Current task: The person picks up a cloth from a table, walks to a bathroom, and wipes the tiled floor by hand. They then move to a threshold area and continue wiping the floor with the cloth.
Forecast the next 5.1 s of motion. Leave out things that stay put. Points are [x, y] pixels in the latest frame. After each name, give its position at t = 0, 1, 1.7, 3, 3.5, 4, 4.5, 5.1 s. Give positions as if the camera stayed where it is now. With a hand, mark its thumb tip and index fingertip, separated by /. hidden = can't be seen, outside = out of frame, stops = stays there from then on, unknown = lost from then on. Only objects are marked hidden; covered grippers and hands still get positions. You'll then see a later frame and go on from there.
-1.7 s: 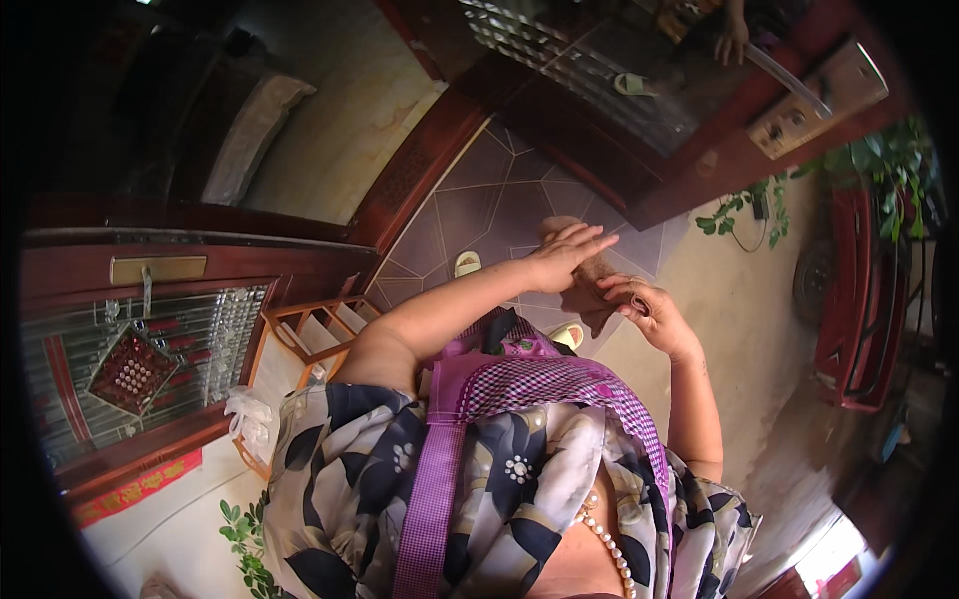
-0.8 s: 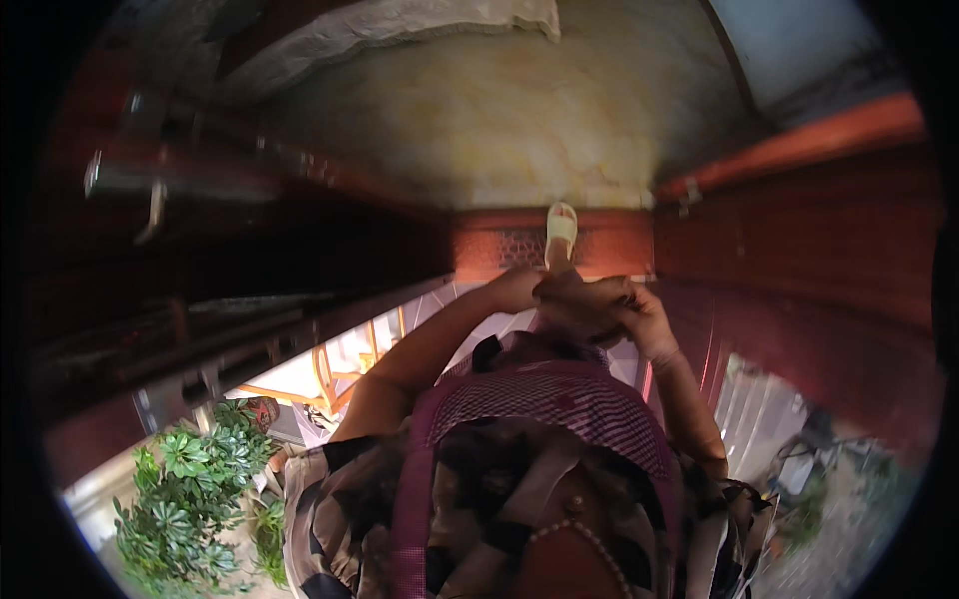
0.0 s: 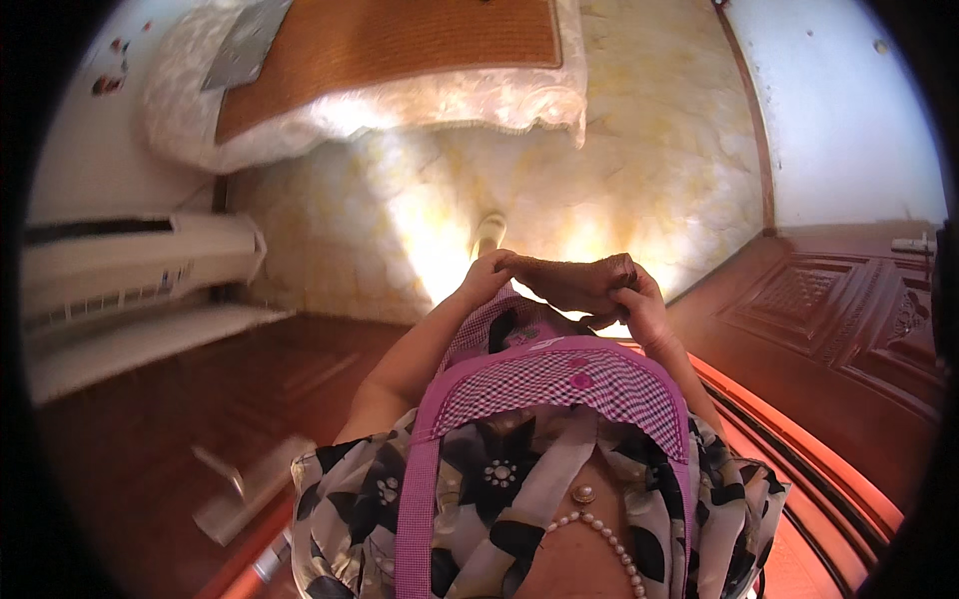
brown cleaning cloth: [574, 283] [720, 174] [509, 256] [449, 313] [432, 339] [524, 404] [536, 367] [559, 475]
left hand: [514, 264]/[518, 261] [661, 140]/[664, 132] [515, 173]/[522, 186] [519, 287]/[523, 288] [550, 297]/[551, 300] [591, 291]/[599, 291] [576, 274]/[612, 250] [573, 277]/[609, 252]
right hand: [613, 292]/[606, 266] [776, 225]/[788, 204] [495, 302]/[515, 297] [460, 280]/[458, 319] [411, 330]/[427, 340] [522, 392]/[535, 413] [521, 358]/[531, 370] [550, 480]/[567, 490]

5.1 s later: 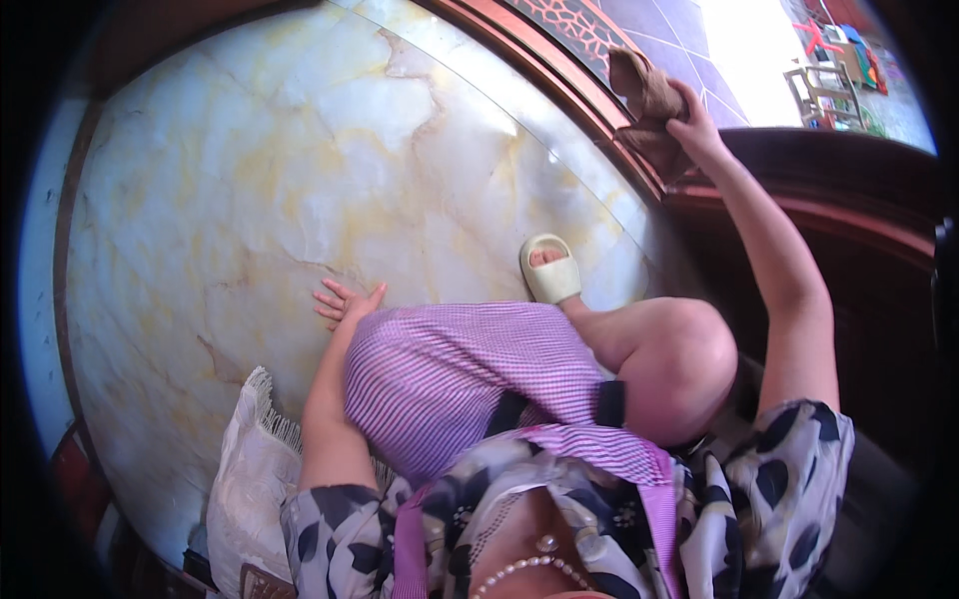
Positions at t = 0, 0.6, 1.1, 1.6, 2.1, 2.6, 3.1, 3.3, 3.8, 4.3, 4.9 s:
brown cleaning cloth: [647, 108] [537, 80] outside [428, 25] [479, 116] [481, 99] [450, 50] [443, 52] [506, 139] [579, 155] [572, 141]
left hand: [382, 288]/[318, 280] [363, 259]/[313, 280] [360, 232]/[319, 285] unknown
right hand: [664, 120]/[660, 80] [558, 70]/[534, 52] outside [471, 31]/[441, 28] [504, 139]/[494, 124] [516, 123]/[500, 99] [463, 42]/[448, 27] [468, 65]/[453, 43] [517, 167]/[513, 150] [568, 172]/[575, 139] [581, 154]/[575, 125]

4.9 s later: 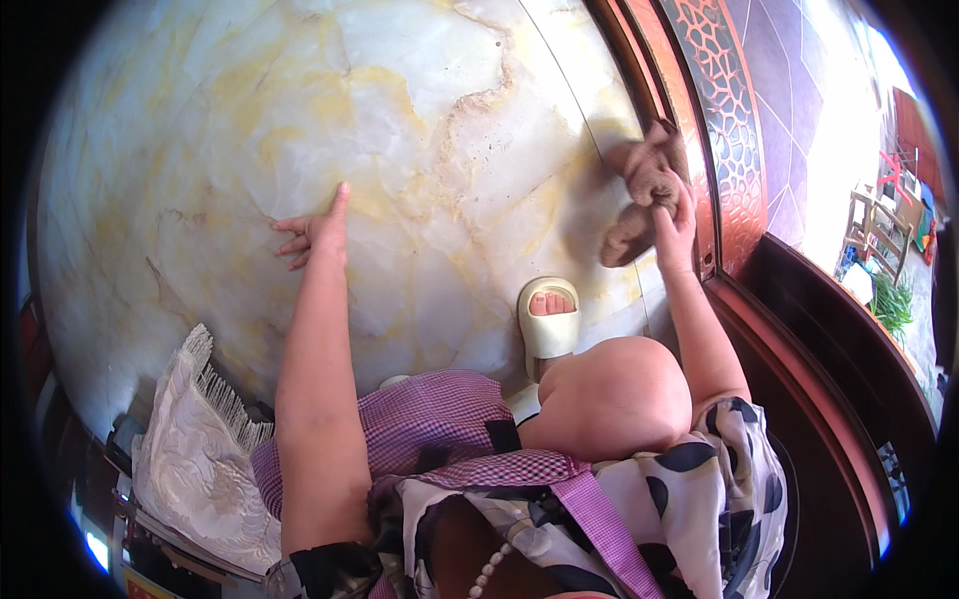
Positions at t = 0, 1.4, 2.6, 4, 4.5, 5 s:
brown cleaning cloth: [641, 183] [444, 9] [301, 16] outside outside outside
left hand: [342, 182]/[273, 230] [363, 176]/[291, 217] outside outside outside outside
right hand: [645, 203]/[654, 167] outside [300, 11]/outside [497, 54]/[518, 42] [492, 116]/[494, 97] [499, 166]/[497, 145]

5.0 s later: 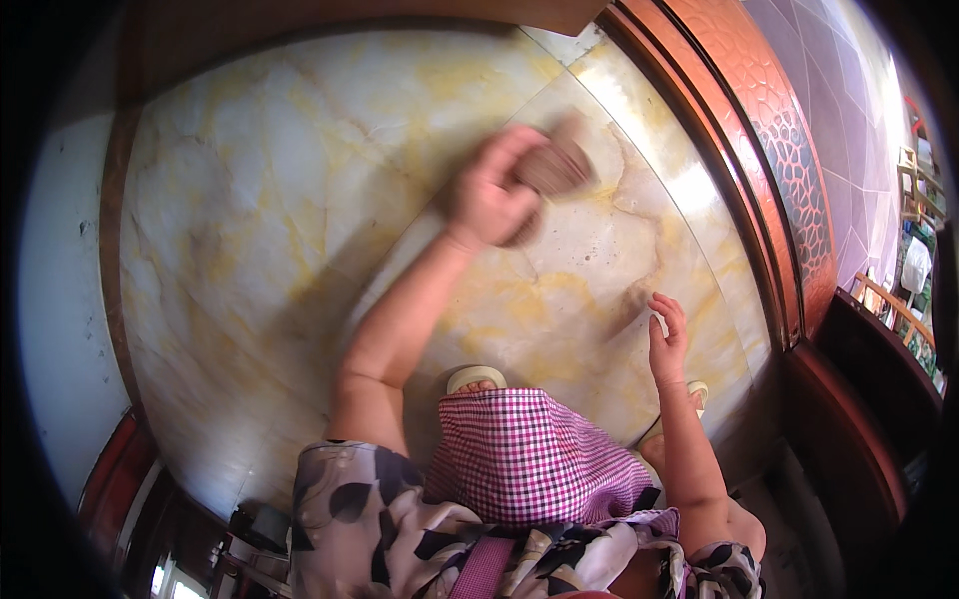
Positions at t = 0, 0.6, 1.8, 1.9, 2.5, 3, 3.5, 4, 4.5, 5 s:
brown cleaning cloth: [548, 171] [551, 80] [594, 142] [576, 102] [604, 183] [731, 270] [716, 193] [679, 263] [646, 126] [416, 187]
left hand: [524, 177]/[532, 138] [594, 52]/[583, 21] [591, 120]/[596, 93] [573, 75]/[566, 44] [655, 217]/[672, 213] [734, 255]/[748, 226] [547, 199]/[541, 171] [446, 208]/[440, 189] [414, 210]/[395, 191] [355, 225]/[348, 213]
right hand: [650, 316]/[648, 301] [641, 307]/[638, 297] [653, 338]/[650, 327] [654, 337]/[651, 327] [654, 330]/[652, 317] [678, 297]/[705, 247] [715, 216]/[730, 182] [681, 280]/[697, 251] [624, 154]/[649, 107] [456, 193]/[424, 185]

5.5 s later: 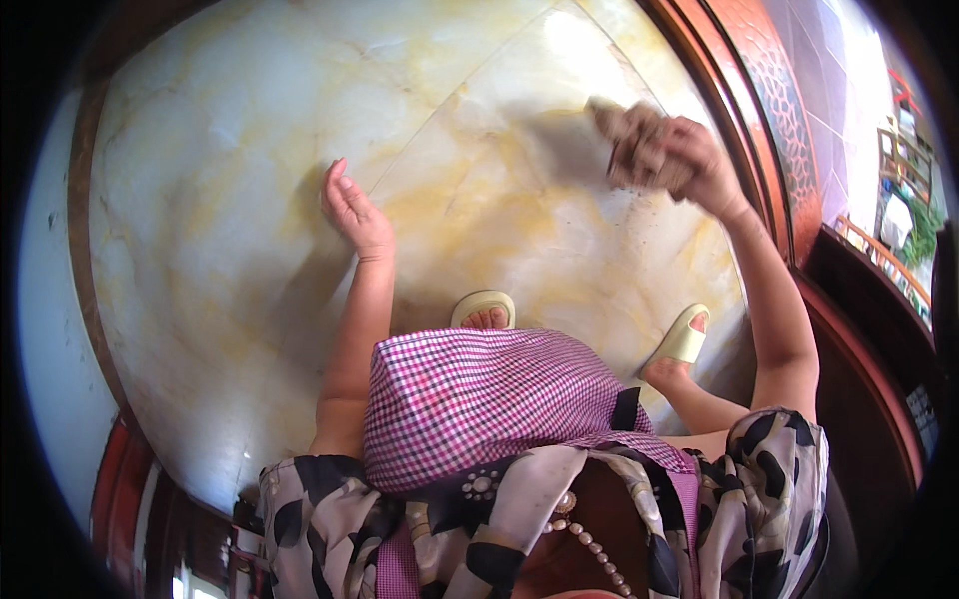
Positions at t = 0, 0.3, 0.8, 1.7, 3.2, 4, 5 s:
brown cleaning cloth: [638, 145] [627, 77] [633, 92] [656, 141] [577, 242] [564, 191] [581, 179]
left hand: [344, 176]/[344, 160] [389, 150]/[394, 136] [372, 235]/[388, 209] [442, 415]/[447, 395] [460, 326]/[481, 310] [468, 308]/[485, 298] [497, 308]/[491, 301]
right hand: [671, 168]/[654, 143] [640, 110]/[635, 69] [653, 115]/[636, 84] [671, 169]/[658, 132] [583, 227]/[578, 191] [574, 217]/[552, 195] [581, 181]/[582, 149]

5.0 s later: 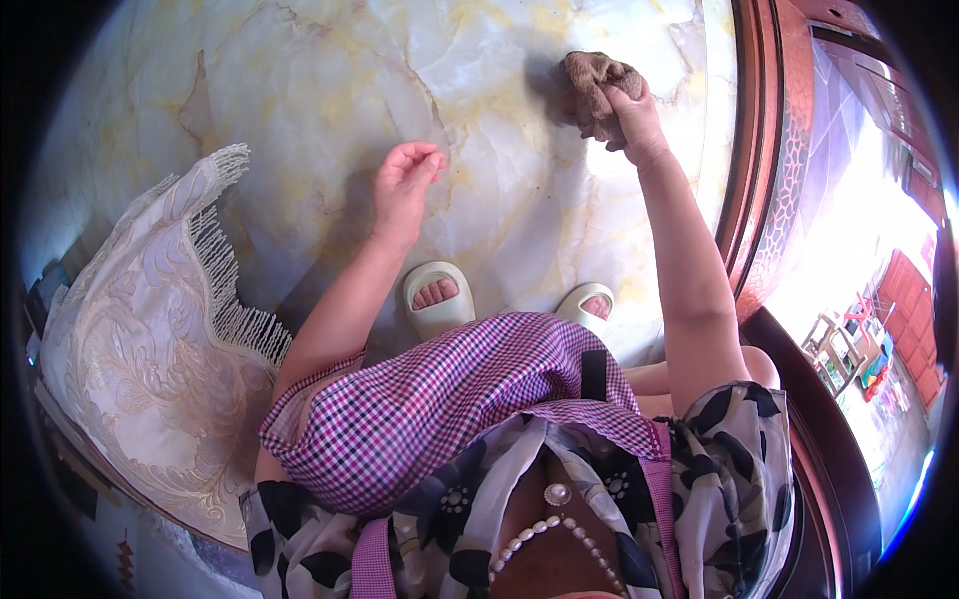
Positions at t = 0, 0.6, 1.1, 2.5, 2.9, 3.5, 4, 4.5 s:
brown cleaning cloth: [596, 90] [596, 87] [579, 92] [572, 59] [467, 36] [519, 186] [584, 150] [633, 194]
left hand: [433, 154]/[430, 146] [427, 162]/[428, 155] [440, 145]/[442, 139] [409, 169]/[411, 161] [407, 177]/[407, 170] [388, 183]/[388, 178] [417, 160]/[418, 153] [414, 172]/[413, 158]
right hand: [603, 81]/[609, 73] [587, 131]/[558, 93] [562, 99]/[570, 97] [581, 41]/[594, 31] [468, 50]/[485, 4] [512, 222]/[499, 211] [575, 165]/[574, 150] [623, 174]/[616, 162]

